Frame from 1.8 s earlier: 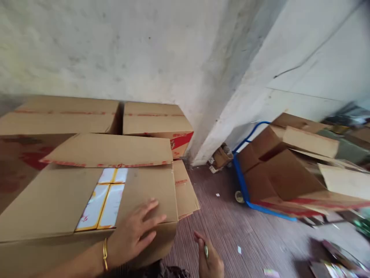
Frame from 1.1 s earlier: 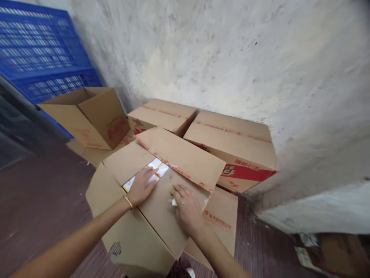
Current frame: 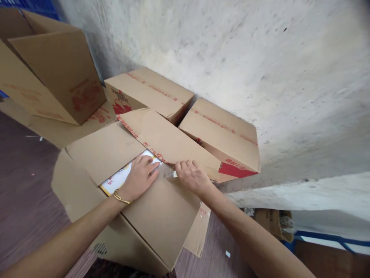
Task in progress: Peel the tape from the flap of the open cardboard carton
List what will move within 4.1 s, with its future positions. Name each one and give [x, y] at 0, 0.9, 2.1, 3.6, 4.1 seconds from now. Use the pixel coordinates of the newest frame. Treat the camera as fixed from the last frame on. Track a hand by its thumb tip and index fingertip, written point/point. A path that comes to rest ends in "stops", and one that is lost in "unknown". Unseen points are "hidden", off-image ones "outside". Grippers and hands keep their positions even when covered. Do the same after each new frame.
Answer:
open cardboard carton with white and yellow packs: [133, 185] [137, 184] [135, 184] [133, 172] [134, 172]
small pale green knife: [173, 174] [151, 191] [152, 165] [151, 159] [155, 158]
left hand: [157, 169]/[160, 164] [154, 149]/[154, 150] [145, 147]/[150, 138] [130, 146]/[137, 141] [125, 158]/[138, 155]
right hand: [181, 168]/[180, 168] [158, 188]/[154, 174] [156, 164]/[155, 156] [157, 154]/[157, 148] [161, 154]/[161, 146]

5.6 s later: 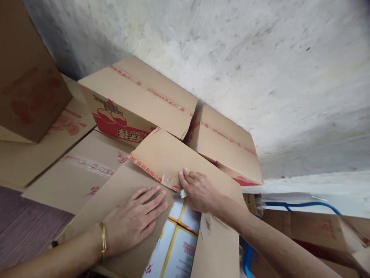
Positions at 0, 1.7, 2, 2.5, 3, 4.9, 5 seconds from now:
open cardboard carton with white and yellow packs: [165, 216] [161, 210] [159, 210] [158, 200] stops
small pale green knife: [182, 194] [140, 194] [146, 190] [189, 212] [182, 211] [184, 207] [185, 209]
left hand: [159, 218]/[168, 204] [164, 161]/[157, 164] [159, 164]/[156, 163] [185, 185]/[195, 169] [188, 180]/[194, 179] [161, 175]/[176, 169] [162, 172]/[173, 169]
right hand: [187, 191]/[178, 173] [150, 196]/[162, 182] [155, 196]/[168, 183] [188, 205]/[197, 199] [187, 208]/[189, 200] [191, 198]/[189, 193] [193, 201]/[190, 196]

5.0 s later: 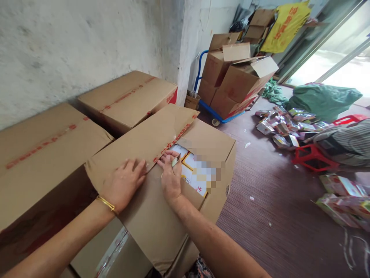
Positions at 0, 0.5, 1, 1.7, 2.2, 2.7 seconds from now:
open cardboard carton with white and yellow packs: [165, 185] [167, 185] [166, 182] [167, 178] [165, 179] [160, 179]
small pale green knife: [175, 161] [174, 164] [171, 166] [174, 165] [153, 161] [180, 151]
left hand: [143, 175]/[145, 163] [133, 170]/[137, 176] [129, 167]/[138, 172] [130, 163]/[129, 170] [130, 158]/[127, 165] [124, 169]/[130, 175]
right hand: [170, 153]/[167, 154] [168, 154]/[165, 155] [165, 157]/[159, 156] [172, 149]/[168, 148] [150, 142]/[146, 138] [172, 146]/[168, 146]

